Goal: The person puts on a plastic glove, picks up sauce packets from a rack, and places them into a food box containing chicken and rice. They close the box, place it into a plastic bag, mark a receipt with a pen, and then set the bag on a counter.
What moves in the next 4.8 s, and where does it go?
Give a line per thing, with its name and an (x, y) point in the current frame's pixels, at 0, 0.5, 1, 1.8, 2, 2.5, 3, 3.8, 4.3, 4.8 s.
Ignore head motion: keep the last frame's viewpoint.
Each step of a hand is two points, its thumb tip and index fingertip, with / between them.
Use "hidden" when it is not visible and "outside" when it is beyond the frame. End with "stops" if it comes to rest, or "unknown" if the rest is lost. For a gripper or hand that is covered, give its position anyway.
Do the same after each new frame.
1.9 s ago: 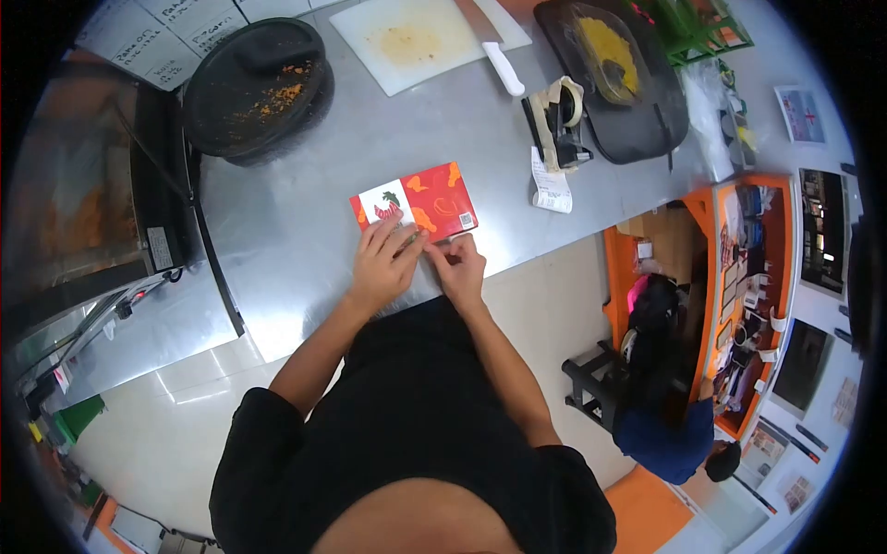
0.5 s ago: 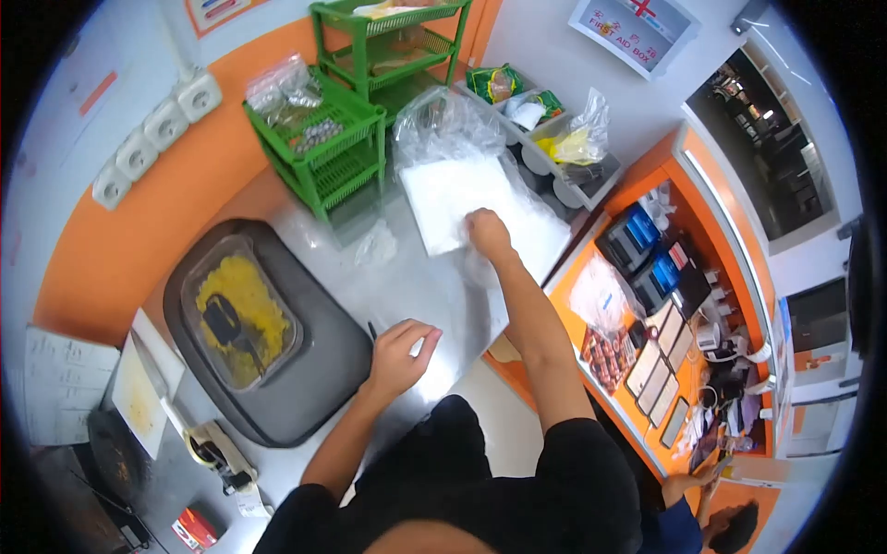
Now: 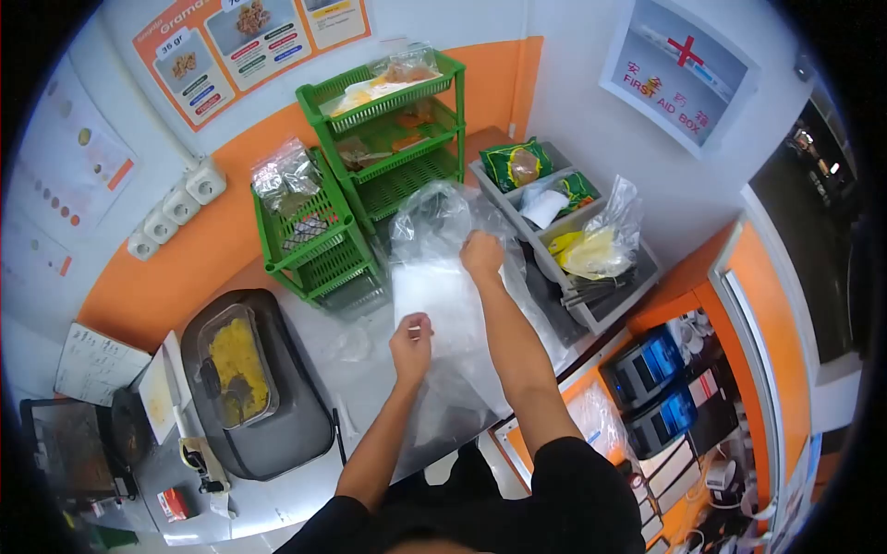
red food box: (173, 504) (173, 504) (173, 504) (173, 504) (173, 504) (173, 504) (154, 487) (191, 536) (194, 520) (194, 520)
clear plastic carrier bag: (441, 294) (461, 295) (428, 388) outside outside (218, 553) (190, 534) (198, 528) (202, 523) (167, 524)
left hand: (426, 316)/(421, 314) (420, 289)/(391, 275) (385, 428)/(379, 417) outside outside outside (169, 544)/(156, 523) (173, 541)/(166, 520) (171, 529)/(162, 510) (138, 529)/(130, 516)
right hand: (461, 238)/(473, 229) (513, 309)/(522, 305) (472, 359)/(470, 339) (279, 540)/(267, 531) (264, 553)/(244, 549) (192, 539)/(179, 524) (162, 507)/(139, 478) (192, 549)/(170, 528) (196, 541)/(174, 517) (155, 542)/(149, 534)

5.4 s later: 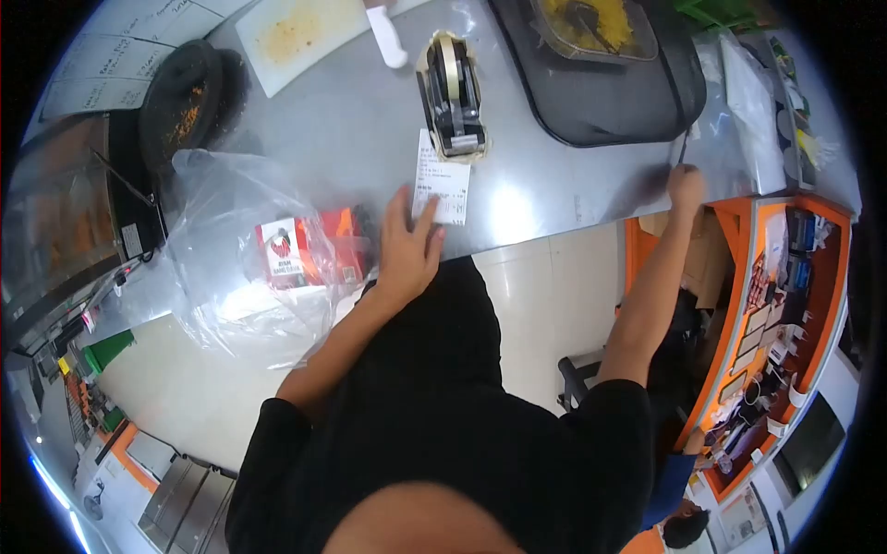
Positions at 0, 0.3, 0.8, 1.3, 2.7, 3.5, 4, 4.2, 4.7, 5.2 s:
paper receipt: (442, 180) (441, 188) (449, 191) stops
black pen: (683, 150) (622, 231) (499, 241) (500, 245) (502, 248) (510, 249) (507, 250) (510, 252) (502, 254) (520, 182)
left hand: (442, 231)/(439, 198) (436, 224)/(434, 209) (452, 240)/(453, 231) (450, 232)/(440, 195) (455, 241)/(433, 188) stops
right hand: (674, 163)/(678, 166) (589, 220)/(592, 219) (464, 212)/(471, 209) (464, 220)/(471, 216) (469, 222)/(477, 219) (474, 218)/(483, 218) (472, 224)/(480, 223) (475, 222)/(482, 222) (467, 232)/(474, 229) (477, 205)/(490, 199)

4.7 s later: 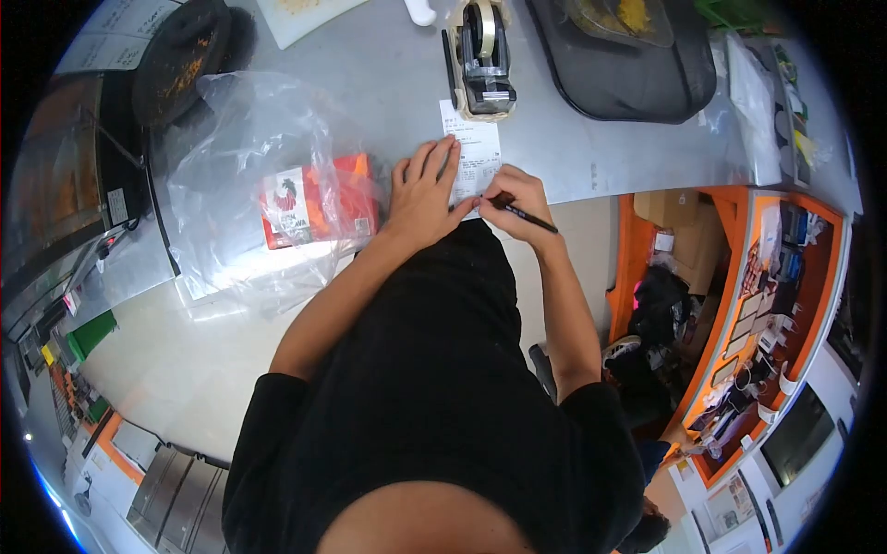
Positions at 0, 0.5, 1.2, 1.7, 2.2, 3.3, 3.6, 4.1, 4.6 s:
clear plastic carrier bag: (266, 194) (266, 194) (266, 194) (261, 248) (270, 204) stops
black pen: (523, 215) (543, 144) (482, 145) stops
left hand: (473, 198)/(457, 142) (476, 198)/(456, 141) (223, 233)/(186, 204) (132, 297)/(135, 269) (157, 368)/(112, 369) (791, 161)/(791, 155) (817, 163)/(821, 156) (823, 179)/(825, 164) (729, 222)/(725, 212)
right hand: (487, 190)/(495, 187) (499, 163)/(511, 159) (275, 184)/(263, 160) (305, 292)/(299, 263) (393, 292)/(449, 221) (812, 188)/(814, 190) unknown

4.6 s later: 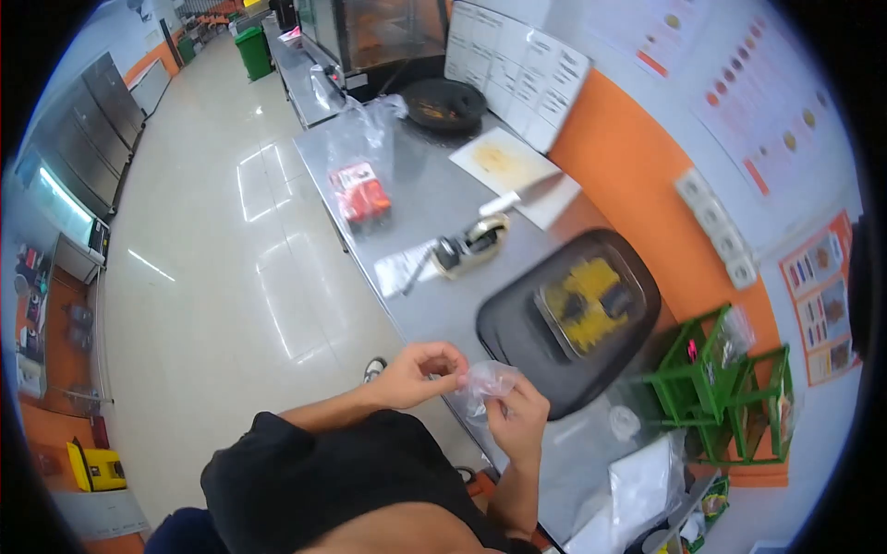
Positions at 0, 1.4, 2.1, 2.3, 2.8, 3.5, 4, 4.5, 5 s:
red food box: (360, 194) (360, 194) (360, 194) (360, 194) (362, 209) (324, 175) (322, 131) (350, 159) (390, 207)
clear plastic carrier bag: (360, 166) (342, 148) (343, 216) (335, 202) (347, 201) (320, 171) (315, 135) (347, 147) (371, 201)
left hand: (460, 371)/(464, 363) (322, 88)/(338, 84) (303, 123)/(340, 99) (325, 191)/(369, 167) (337, 218)/(369, 213) (342, 123)/(347, 139) (362, 122)/(363, 132) (379, 135)/(377, 141) (378, 192)/(374, 193)
right hand: (489, 389)/(485, 374) (358, 124)/(361, 133) (345, 186)/(354, 180) (340, 171)/(350, 163) (324, 156)/(331, 156) (352, 177)/(369, 176) (330, 134)/(370, 134) (366, 167)/(391, 174) (524, 410)/(527, 418)

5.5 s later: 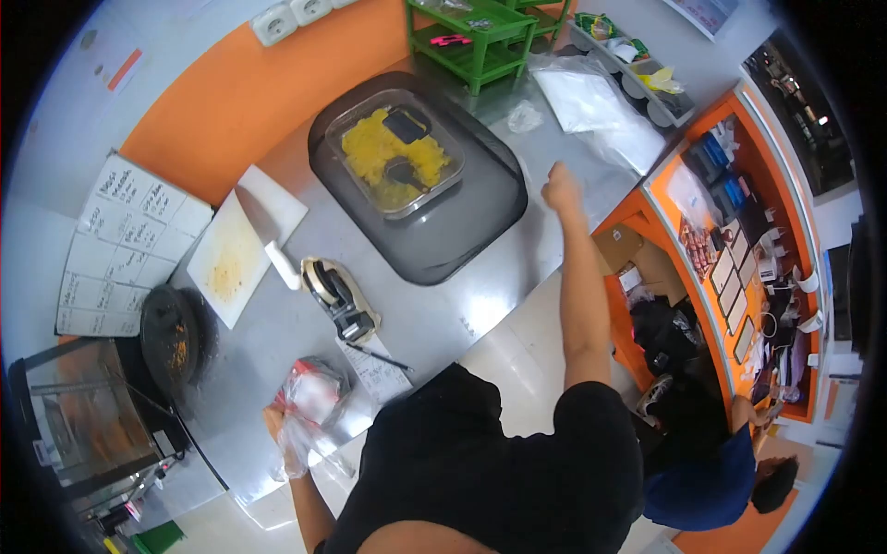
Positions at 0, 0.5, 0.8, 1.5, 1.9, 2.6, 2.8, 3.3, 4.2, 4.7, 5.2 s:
red food box: (309, 395) (298, 401) (275, 420) (249, 420) (249, 420) (249, 420) (249, 420) (249, 420) (296, 413) (299, 408) (306, 407)
clear plastic carrier bag: (308, 415) (310, 408) (299, 407) (306, 414) (322, 413) (322, 416) (322, 415) (322, 416) (283, 403) (293, 387) (302, 399)
paper receipt: (376, 368) (376, 368) (376, 368) (376, 368) (376, 368) (376, 368) (376, 368) (376, 368) (376, 368) (357, 432) (317, 455)
black pen: (377, 356) (377, 356) (377, 356) (377, 356) (377, 356) (377, 356) (377, 356) (377, 356) (406, 321) (424, 293) (424, 293)
white cable tie: (543, 172) (501, 164) (291, 420) (283, 421) (295, 415) (292, 417) (293, 417) (294, 415) hidden hidden hidden
left hand: (289, 406)/(287, 408) (294, 405)/(291, 402) (287, 406)/(288, 402) (280, 420)/(279, 410) (293, 413)/(288, 408) (291, 419)/(288, 419) (292, 418)/(289, 415) (297, 418)/(295, 412) (284, 415)/(284, 413) (280, 424)/(273, 410) (268, 454)/(259, 444)
right hand: (545, 180)/(550, 171) (527, 178)/(528, 174) (314, 418)/(310, 413) (295, 415)/(287, 412) (304, 415)/(300, 409) (307, 414)/(303, 409) (305, 415)/(303, 410) (309, 406)/(307, 405) (407, 338)/(406, 323) (367, 432)/(366, 415) (311, 440)/(309, 429)

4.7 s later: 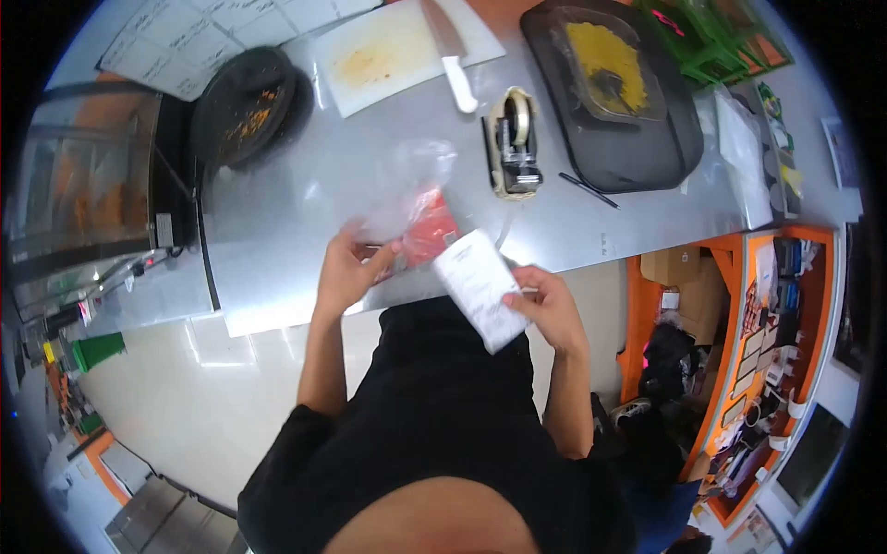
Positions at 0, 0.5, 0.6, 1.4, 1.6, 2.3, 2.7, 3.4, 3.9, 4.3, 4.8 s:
red food box: (413, 233) (406, 238) (406, 238) (406, 238) (406, 238) (406, 238) (406, 238) (406, 238) (431, 252) (670, 308) (760, 273)
clear plastic carrier bag: (407, 208) (411, 227) (411, 227) (411, 227) (411, 227) (411, 227) (411, 227) (411, 227) (420, 243) (668, 286) (764, 258)
paper receipt: (481, 289) (390, 301) (389, 302) (389, 275) (390, 275) (375, 277) (357, 265) (370, 257) (387, 285) (620, 312) (753, 252)
strip of clear tape: hidden hidden hidden hidden (532, 180) (518, 133) (342, 253) hidden hidden hidden hidden
left hand: (392, 241)/(385, 221) (336, 275)/(324, 259) (357, 273)/(339, 254) (370, 274)/(364, 255) (374, 275)/(366, 255) (374, 269)/(360, 257) (374, 270)/(360, 258) (382, 270)/(370, 262) (377, 272)/(363, 253) (641, 294)/(626, 262) (765, 246)/(763, 239)
right hand: (500, 294)/(501, 274) (395, 279)/(398, 265) (398, 284)/(401, 265) (534, 157)/(538, 159) (528, 157)/(527, 158) (516, 146)/(519, 147) (345, 243)/(348, 238) (354, 177)/(358, 158) (464, 237)/(466, 217) (684, 325)/(690, 302) (771, 356)/(774, 352)

